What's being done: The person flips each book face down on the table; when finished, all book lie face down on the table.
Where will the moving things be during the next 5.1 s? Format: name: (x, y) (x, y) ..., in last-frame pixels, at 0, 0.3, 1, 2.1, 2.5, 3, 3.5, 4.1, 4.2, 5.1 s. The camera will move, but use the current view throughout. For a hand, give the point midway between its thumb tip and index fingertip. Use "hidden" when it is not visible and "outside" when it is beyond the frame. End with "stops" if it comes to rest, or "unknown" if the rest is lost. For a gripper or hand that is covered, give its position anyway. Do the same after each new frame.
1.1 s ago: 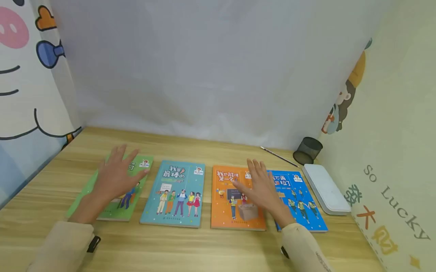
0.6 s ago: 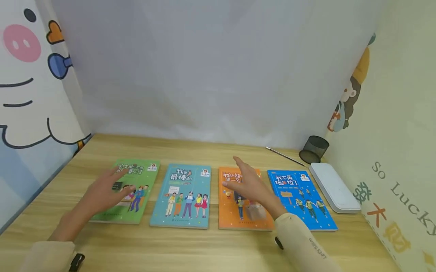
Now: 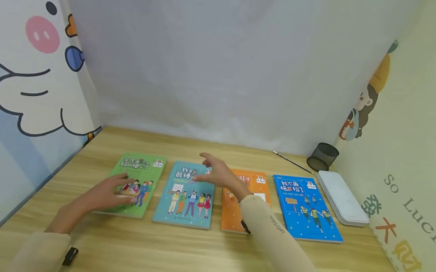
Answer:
green book: (131, 185) (131, 185) (131, 185) (130, 186) (131, 187) (134, 189) (134, 187) (141, 177) (143, 176) (148, 158)
left hand: (138, 189) (135, 196) (132, 199) (133, 199) (131, 200) (133, 199) (133, 198) (143, 190) (144, 189) (139, 164)
right hand: (195, 164) (177, 162) (154, 163) (154, 159) (156, 159) (157, 160) (158, 158) (164, 147) (165, 145) (170, 135)

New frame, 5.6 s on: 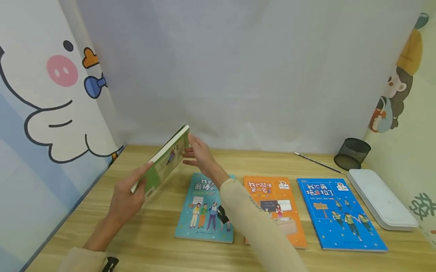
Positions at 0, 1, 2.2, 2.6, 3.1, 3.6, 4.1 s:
green book: (163, 162) (160, 160) (160, 177) (155, 184) (153, 192) (150, 197) (150, 197)
left hand: (150, 170) (140, 162) (140, 177) (138, 186) (136, 194) (135, 198) (135, 200)
right hand: (187, 136) (189, 144) (188, 156) (184, 162) (183, 167) (180, 170) (180, 171)

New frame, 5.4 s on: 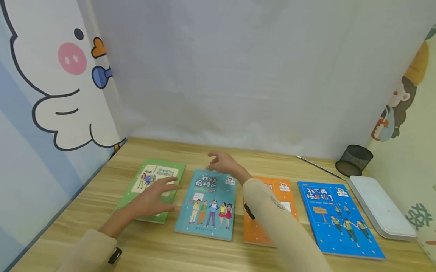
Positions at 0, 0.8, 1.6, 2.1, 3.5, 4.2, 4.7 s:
light teal book: (206, 204) (206, 204) (206, 204) (208, 202) (210, 182) (217, 166) (220, 160)
left hand: (180, 194) (203, 220) (203, 219) (203, 219) (224, 206) (213, 186) (209, 179)
right hand: (205, 159) (219, 173) (219, 171) (222, 170) (231, 151) (234, 143) (234, 138)

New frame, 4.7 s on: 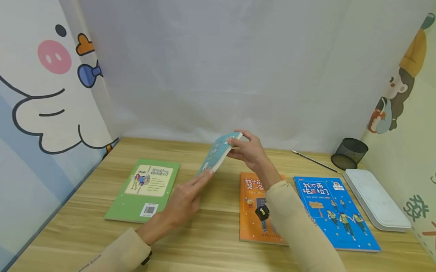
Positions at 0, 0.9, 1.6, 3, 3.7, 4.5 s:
light teal book: (215, 159) (209, 160) (207, 164) (206, 196) (202, 199) (204, 199)
left hand: (204, 179) (194, 167) (189, 166) (190, 202) (187, 206) (196, 197)
right hand: (228, 135) (228, 141) (228, 146) (226, 166) (223, 171) (246, 162)

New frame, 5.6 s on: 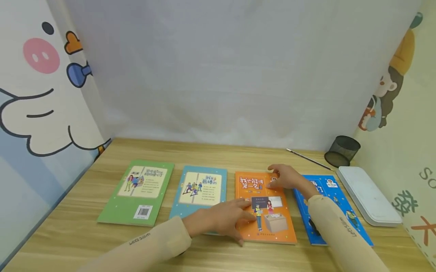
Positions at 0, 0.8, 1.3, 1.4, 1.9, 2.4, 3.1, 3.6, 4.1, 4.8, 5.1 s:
orange book: (264, 207) (264, 205) (265, 204) (265, 204) (266, 194) (263, 177) (270, 164) (275, 158) (268, 164) (262, 169) (261, 169)
left hand: (246, 226) (247, 226) (246, 226) (246, 226) (257, 212) (274, 201) (272, 183) (262, 176) (253, 170) (248, 168) (244, 166)
right hand: (262, 175) (263, 169) (265, 171) (265, 170) (270, 159) (275, 145) (276, 140) (275, 136) (274, 135) (271, 147) (273, 153)

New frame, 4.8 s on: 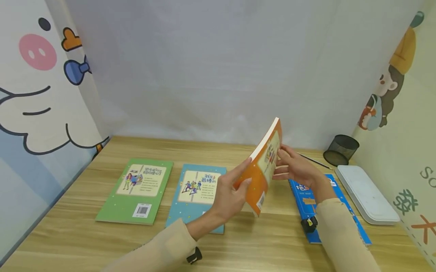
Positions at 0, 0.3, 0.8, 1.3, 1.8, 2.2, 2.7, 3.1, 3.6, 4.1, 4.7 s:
orange book: (262, 168) (260, 168) (263, 179) (262, 187) (262, 200) stops
left hand: (247, 167) (243, 165) (242, 178) (242, 191) (243, 208) (244, 210) (245, 211) (242, 212) (264, 201) (300, 222) (311, 231)
right hand: (270, 146) (273, 152) (278, 156) (274, 159) (269, 171) (268, 174) (268, 174) (279, 167) (303, 168) (306, 176) (307, 177)

